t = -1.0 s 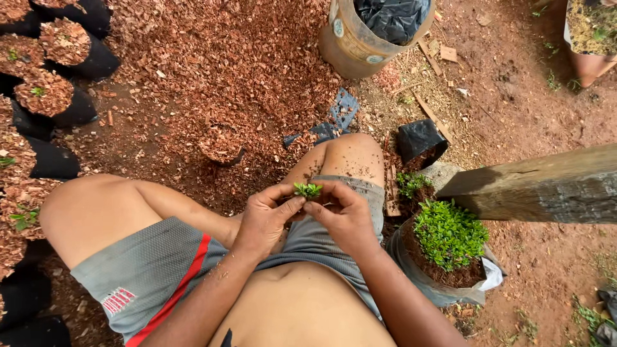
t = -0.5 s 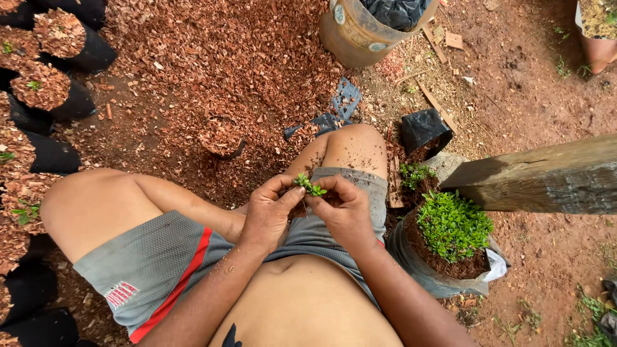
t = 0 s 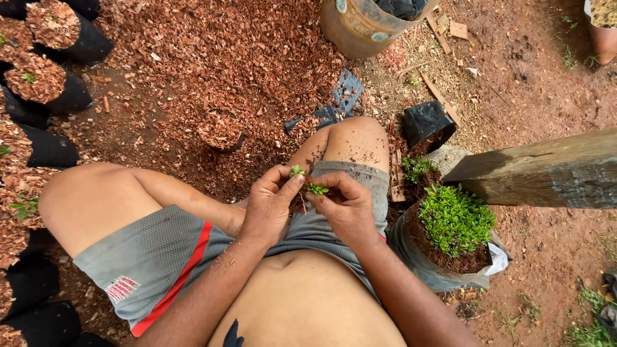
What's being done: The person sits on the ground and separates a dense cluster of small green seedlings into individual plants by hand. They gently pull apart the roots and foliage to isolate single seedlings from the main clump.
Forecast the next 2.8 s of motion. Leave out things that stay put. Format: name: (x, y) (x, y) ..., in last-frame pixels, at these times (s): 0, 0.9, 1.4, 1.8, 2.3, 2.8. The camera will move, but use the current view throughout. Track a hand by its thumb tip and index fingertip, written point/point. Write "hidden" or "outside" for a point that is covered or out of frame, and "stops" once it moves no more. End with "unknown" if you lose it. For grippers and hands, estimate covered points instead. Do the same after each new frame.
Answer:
small green seedling with long bare roots: (297, 173) (233, 152) (221, 156) (220, 154) (241, 152) (243, 151)
small leafy green seedling sprig: (317, 190) (426, 165) (427, 166) hidden hidden hidden
gray grow bag full of green seedlings: (450, 237) (450, 237) (450, 237) (450, 237) (455, 241) (455, 252)
left hand: (304, 177)/(305, 180) (238, 157)/(235, 160) (226, 159)/(221, 164) (225, 158)/(226, 160) (243, 157)/(241, 161) (246, 156)/(248, 157)
right hand: (308, 194)/(314, 184) (424, 173)/(430, 165) (453, 176)/(447, 170) (495, 202)/(497, 206) (485, 261)/(480, 257) (474, 282)/(473, 278)

